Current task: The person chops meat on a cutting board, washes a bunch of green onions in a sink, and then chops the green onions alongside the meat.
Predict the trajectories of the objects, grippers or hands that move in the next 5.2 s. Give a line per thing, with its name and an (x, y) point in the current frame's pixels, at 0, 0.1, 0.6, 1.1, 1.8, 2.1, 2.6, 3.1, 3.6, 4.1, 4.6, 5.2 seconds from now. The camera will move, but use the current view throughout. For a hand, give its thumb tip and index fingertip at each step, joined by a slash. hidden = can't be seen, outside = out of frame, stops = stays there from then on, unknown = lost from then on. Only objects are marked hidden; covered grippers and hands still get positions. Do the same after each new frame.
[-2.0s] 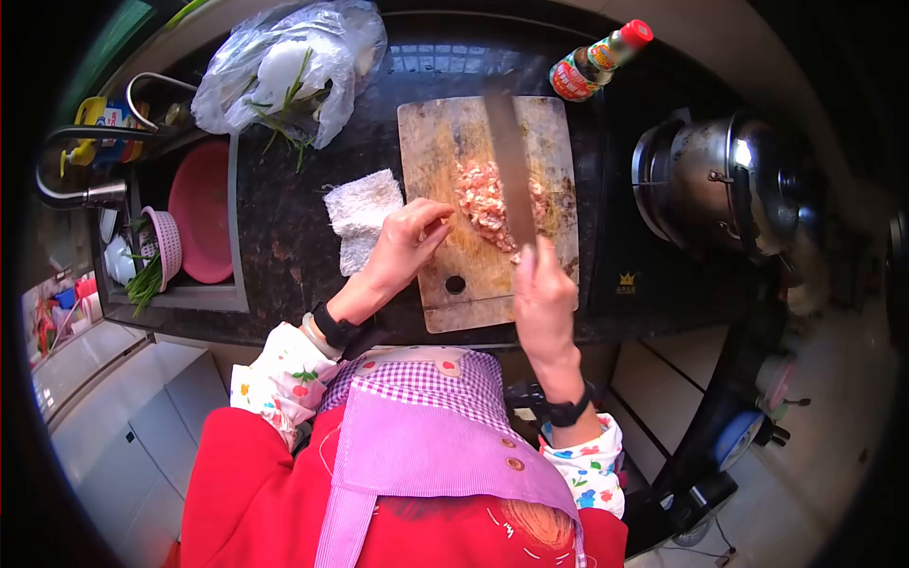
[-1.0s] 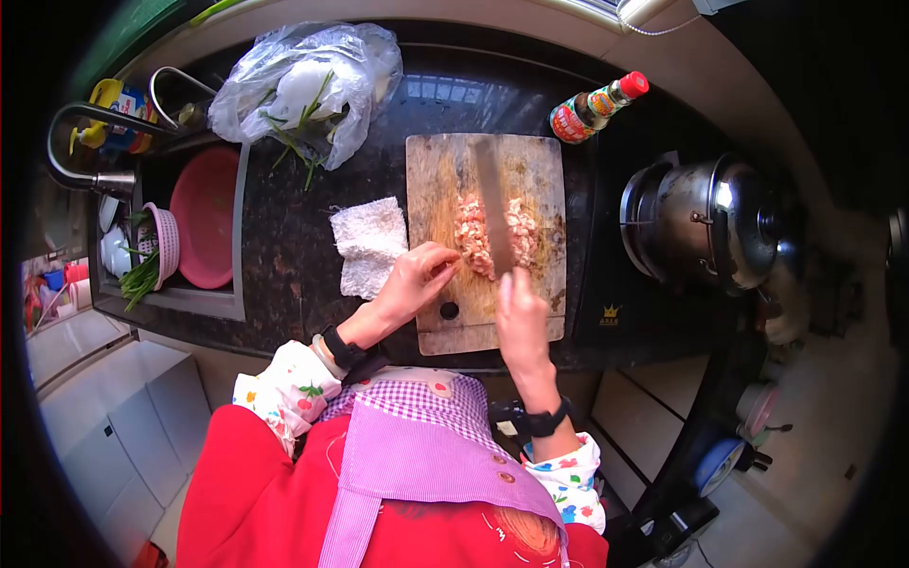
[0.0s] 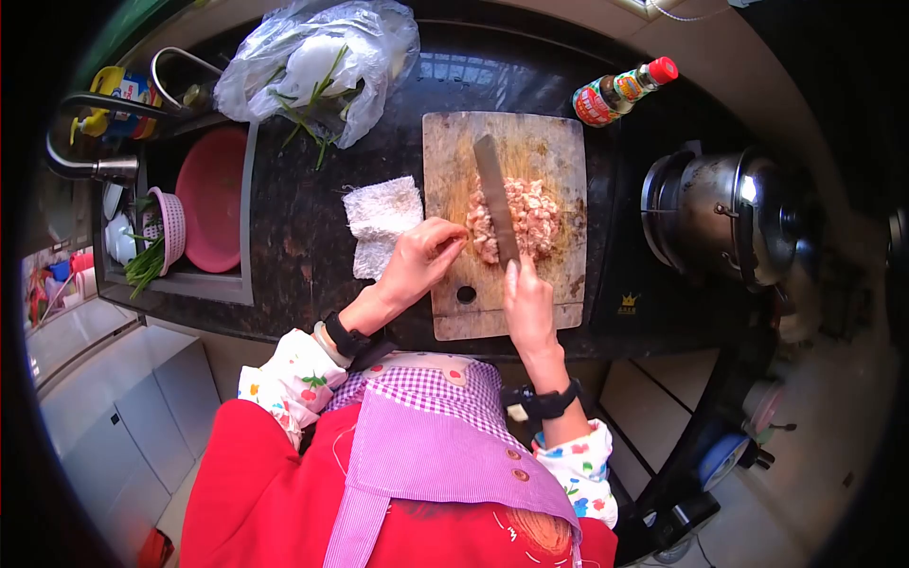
steel cleaver: (496, 200) (502, 200) (510, 192) (504, 202) (530, 221) (561, 220) (563, 195) (528, 218) (570, 262) (493, 233) (505, 206) (495, 203)
pile of minced meat: (514, 219) (514, 219) (514, 219) (514, 219) (509, 208) (519, 220) (519, 220) (519, 220) (519, 220) (507, 192) (498, 215) (498, 215)
left hand: (460, 244)/(462, 232) (461, 245)/(463, 233) (459, 249)/(461, 237) (452, 240)/(455, 229) (414, 210)/(422, 196) (425, 213)/(432, 201) (436, 224)/(442, 213) (456, 239)/(461, 227) (451, 234)/(454, 222) (448, 242)/(450, 224) (453, 244)/(455, 227) (452, 248)/(454, 230)
right hand: (518, 264)/(520, 262) (520, 263)/(522, 264) (520, 265)/(523, 260) (516, 272)/(525, 257) (541, 289)/(537, 281) (569, 288)/(558, 302) (551, 284)/(555, 271) (539, 282)/(542, 282) (565, 309)/(562, 322) (523, 305)/(533, 258) (522, 275)/(526, 260) (522, 274)/(526, 258)

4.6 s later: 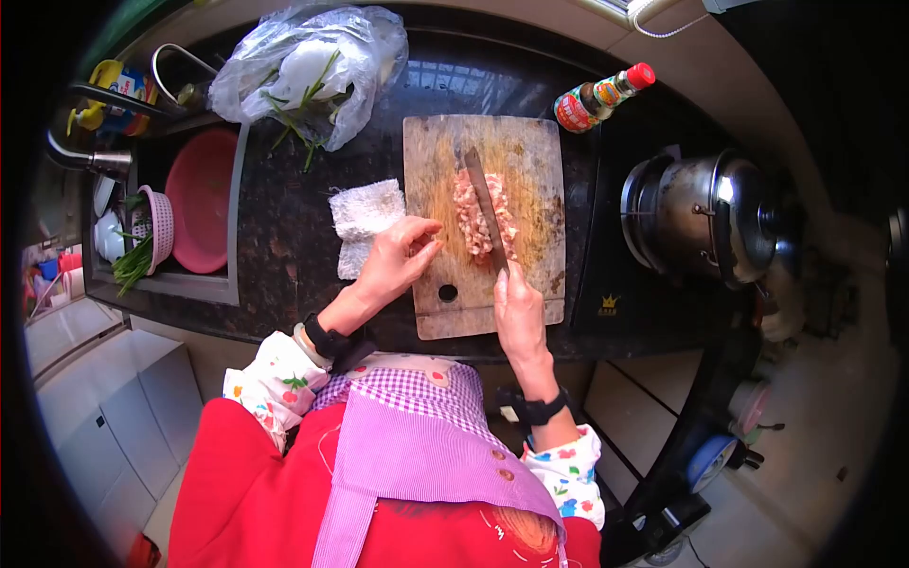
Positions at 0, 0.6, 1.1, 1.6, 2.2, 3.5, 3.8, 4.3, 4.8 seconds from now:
steel cleaver: (486, 207) (477, 204) (497, 189) (487, 207) (508, 210) (512, 162) (484, 216) (571, 261) (504, 221)
pile of minced meat: (483, 214) (483, 214) (483, 214) (483, 214) (483, 214) (483, 214) (487, 239) (485, 227) (476, 211)
left hand: (436, 244)/(437, 228) (435, 248)/(436, 231) (432, 244)/(432, 227) (434, 247)/(433, 229) (433, 247)/(435, 230) (413, 233)/(415, 213) (371, 191)/(370, 171) (435, 247)/(436, 230) (487, 243)/(492, 232)
right hand: (503, 275)/(507, 260) (503, 273)/(506, 258) (502, 268)/(504, 256) (500, 271)/(503, 262) (522, 270)/(524, 265) (545, 201)/(548, 211) (560, 245)/(544, 222) (559, 324)/(556, 321) (500, 282)/(525, 237)

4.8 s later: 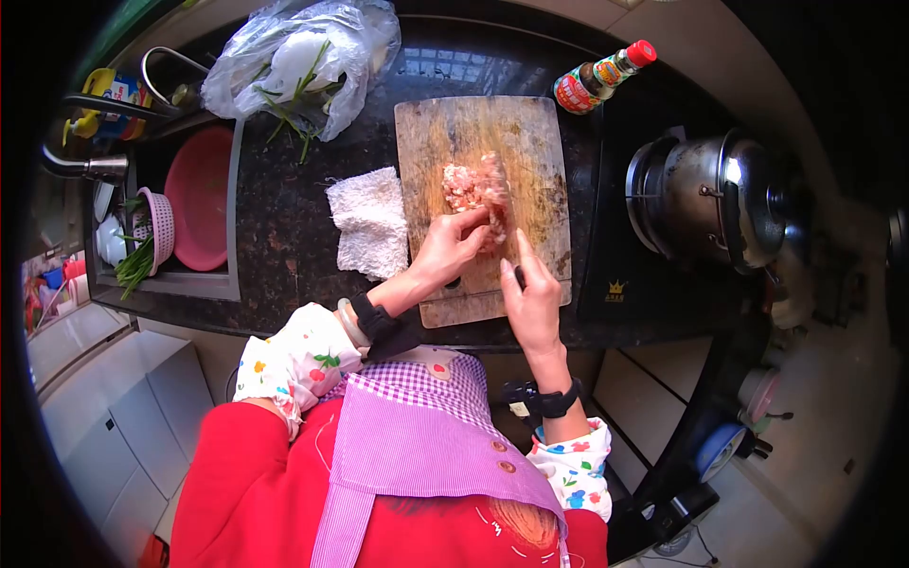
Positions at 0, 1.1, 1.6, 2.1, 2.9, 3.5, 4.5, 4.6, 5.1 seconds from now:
steel cleaver: (504, 206) (484, 191) (508, 188) (499, 180) (474, 186) (481, 268) (519, 164) (506, 167) (485, 167)
pile of minced meat: (476, 196) (474, 206) (474, 207) (474, 202) (470, 200) (470, 200) (484, 182) (479, 182) (457, 185)
left hand: (488, 229)/(494, 218) (447, 241)/(452, 230) (468, 158)/(464, 144) (450, 246)/(472, 219) (429, 241)/(436, 219) (373, 203)/(374, 184) (477, 198)/(483, 175) (477, 207)/(487, 178) (395, 225)/(400, 208)
right hand: (503, 269)/(527, 222) (504, 256)/(506, 246) (518, 253)/(523, 251) (510, 259)/(516, 244) (498, 258)/(501, 244) (546, 287)/(526, 263) (517, 244)/(528, 222) (508, 233)/(516, 212) (502, 254)/(505, 224)

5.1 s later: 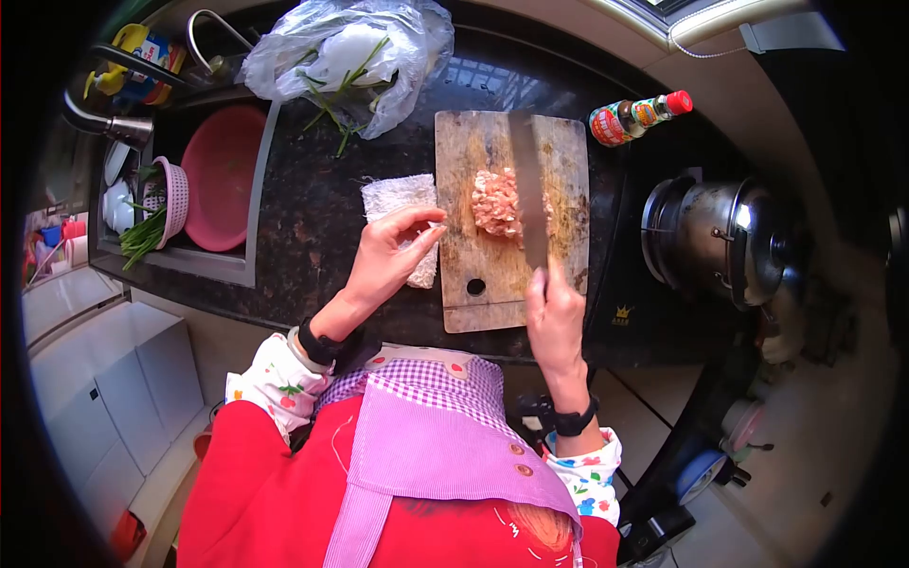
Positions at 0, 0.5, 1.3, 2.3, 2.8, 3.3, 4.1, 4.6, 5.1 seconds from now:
steel cleaver: (530, 190) (530, 230) (545, 192) (559, 178) (535, 195) (507, 217) (546, 204) (562, 195) (529, 224)
pile of minced meat: (501, 203) (501, 203) (515, 217) stops
left hand: (438, 234)/(443, 217) (409, 253)/(415, 233) (484, 262)/(497, 230) (483, 256)/(486, 229) (480, 254)/(483, 227) (475, 251)/(475, 224) (480, 250)/(482, 224) (471, 251)/(470, 224) (450, 245)/(451, 221)
right hand: (536, 274)/(542, 246) (538, 280)/(535, 292) (550, 260)/(551, 249) (553, 260)/(554, 252) (546, 258)/(547, 249) (528, 277)/(527, 268) (558, 269)/(558, 267) (563, 245)/(562, 252) (549, 306)/(556, 270)

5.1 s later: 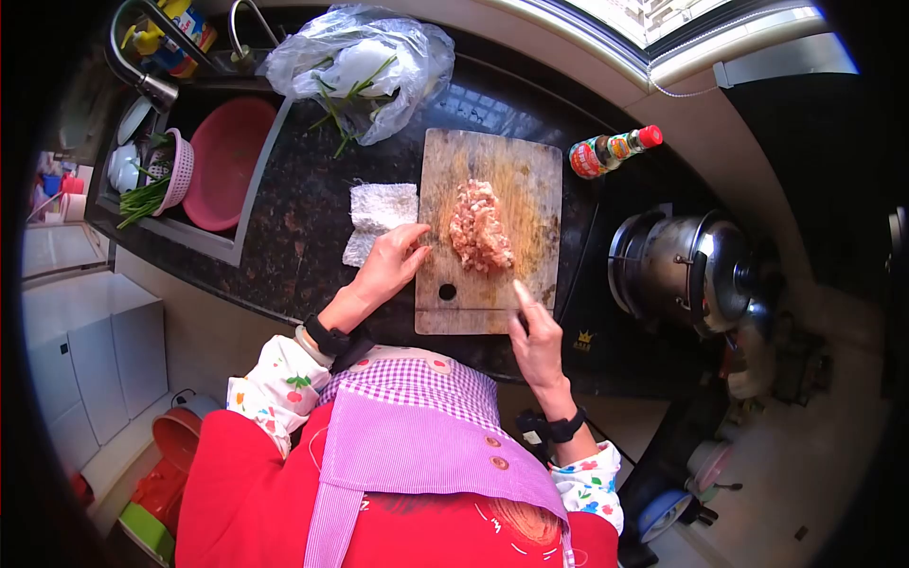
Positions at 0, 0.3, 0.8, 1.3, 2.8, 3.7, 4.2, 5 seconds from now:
steel cleaver: (497, 236) (486, 221) (512, 204) (530, 195) (507, 253) (521, 209) (501, 233) (508, 233)
left hand: (424, 249)/(428, 228) (436, 252)/(439, 230) (447, 257)/(452, 234) (441, 256)/(445, 234) (463, 246)/(473, 223) (446, 252)/(456, 232) (454, 261)/(464, 242) (341, 253)/(344, 232)
right hand: (509, 315)/(518, 280) (497, 278)/(499, 268) (520, 272)/(522, 260) (546, 248)/(548, 249) (512, 318)/(513, 306) (513, 284)/(517, 276) (505, 292)/(511, 291) (529, 296)/(530, 278)

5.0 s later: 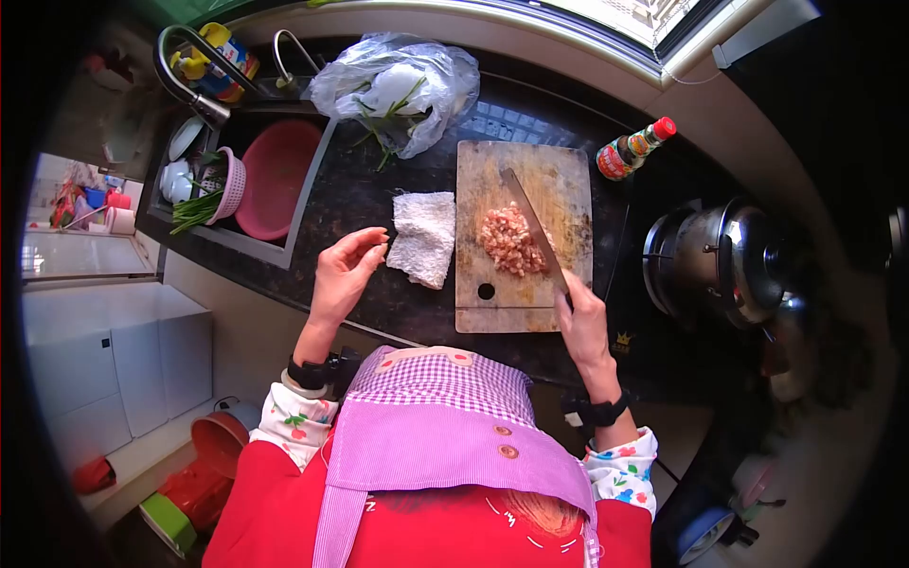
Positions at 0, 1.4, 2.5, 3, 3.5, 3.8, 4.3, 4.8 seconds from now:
white dishcloth: (422, 237) (432, 233) (393, 138) stops
bunch of green onions: (197, 207) (197, 207) (205, 201) (212, 205) (188, 175) (218, 144) (258, 155) (270, 162)
small pink colander: (223, 185) (223, 185) (223, 185) (223, 185) (254, 190) (278, 185) stops
left hand: (382, 247)/(384, 230) (277, 229)/(280, 211) (170, 257)/(166, 249) (171, 252)/(171, 245) (188, 216)/(188, 208) (197, 192)/(197, 184) (249, 151)/(263, 153) (245, 123)/(276, 162)
right hand: (559, 288)/(559, 271) (432, 249)/(436, 241) (200, 226)/(191, 190) (201, 227)/(209, 211) (178, 188)/(180, 181) (198, 175)/(200, 155) (245, 119)/(268, 95) (244, 158)/(261, 137)

